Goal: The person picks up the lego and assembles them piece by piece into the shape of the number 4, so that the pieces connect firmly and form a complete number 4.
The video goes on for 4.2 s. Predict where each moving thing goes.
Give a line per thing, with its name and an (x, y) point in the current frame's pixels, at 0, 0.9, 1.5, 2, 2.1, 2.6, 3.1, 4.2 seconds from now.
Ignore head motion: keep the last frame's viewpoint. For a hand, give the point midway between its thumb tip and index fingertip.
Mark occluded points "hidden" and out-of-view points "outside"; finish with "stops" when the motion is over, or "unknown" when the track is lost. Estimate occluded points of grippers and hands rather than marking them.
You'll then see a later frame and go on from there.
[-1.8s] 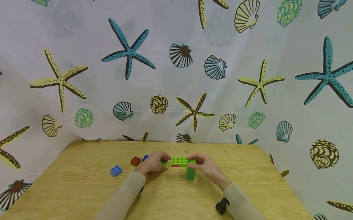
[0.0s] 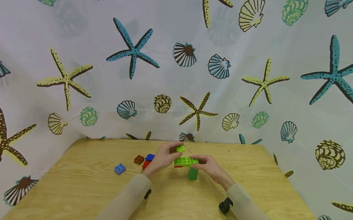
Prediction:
small lime green square lego piece: (180, 149) (193, 158) (193, 160) stops
left hand: (174, 144) (184, 153) (185, 156) (185, 156) (185, 156) (184, 156) (183, 156) (162, 146)

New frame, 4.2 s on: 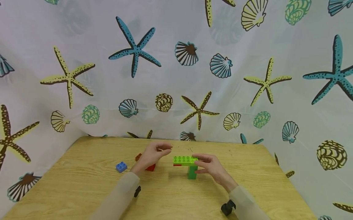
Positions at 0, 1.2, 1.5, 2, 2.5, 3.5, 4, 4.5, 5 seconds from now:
dark blue lego brick: (153, 157) (153, 157) (153, 157) (154, 155) (158, 151) (167, 148) (173, 148) (180, 150) (186, 152)
left hand: (164, 145) (147, 149) (149, 149) (150, 148) (154, 144) (163, 143) (167, 141) (174, 145) (179, 146)

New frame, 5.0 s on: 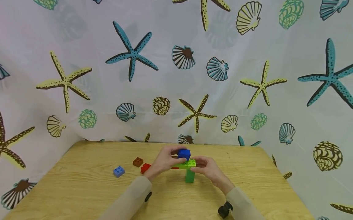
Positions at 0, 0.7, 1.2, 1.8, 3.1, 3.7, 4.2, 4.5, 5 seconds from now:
dark blue lego brick: (184, 155) (187, 157) (190, 157) stops
left hand: (177, 149) (180, 152) (182, 151) (183, 153) (181, 150) (170, 146) (157, 146) (151, 149) (146, 156)
right hand: (180, 158) (180, 157) (180, 157) (180, 158) (180, 150) stops

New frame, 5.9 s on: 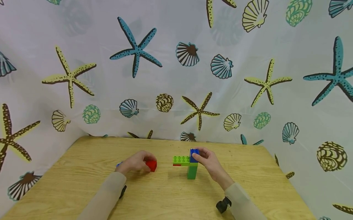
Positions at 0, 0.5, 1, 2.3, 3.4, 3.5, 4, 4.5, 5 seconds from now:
red lego brick: (152, 165) (156, 159) (162, 155) (176, 153) (178, 156) stops
left hand: (147, 159) (151, 152) (156, 148) (170, 146) (171, 152) stops

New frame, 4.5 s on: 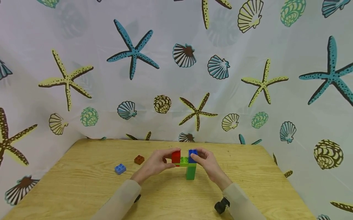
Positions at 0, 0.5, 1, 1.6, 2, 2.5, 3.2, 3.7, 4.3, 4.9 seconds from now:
brown square lego piece: (139, 159) (139, 159) (139, 159) (139, 159) (139, 159) (139, 159) (139, 159) (141, 160) (143, 158) (154, 149)
left hand: (169, 153) (170, 153) (170, 153) (161, 145) (152, 144) (143, 144) (137, 150) (137, 154) (140, 152) (150, 144)

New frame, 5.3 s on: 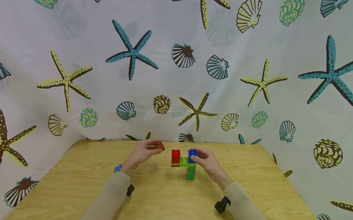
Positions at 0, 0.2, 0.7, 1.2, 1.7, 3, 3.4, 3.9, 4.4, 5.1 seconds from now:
brown square lego piece: (160, 147) (162, 144) (170, 143) (178, 144) (186, 147) (192, 151) stops
left hand: (155, 142) (157, 139) (163, 138) (169, 141) (177, 144) (183, 146) (183, 147) (183, 146) (177, 142) (160, 139)

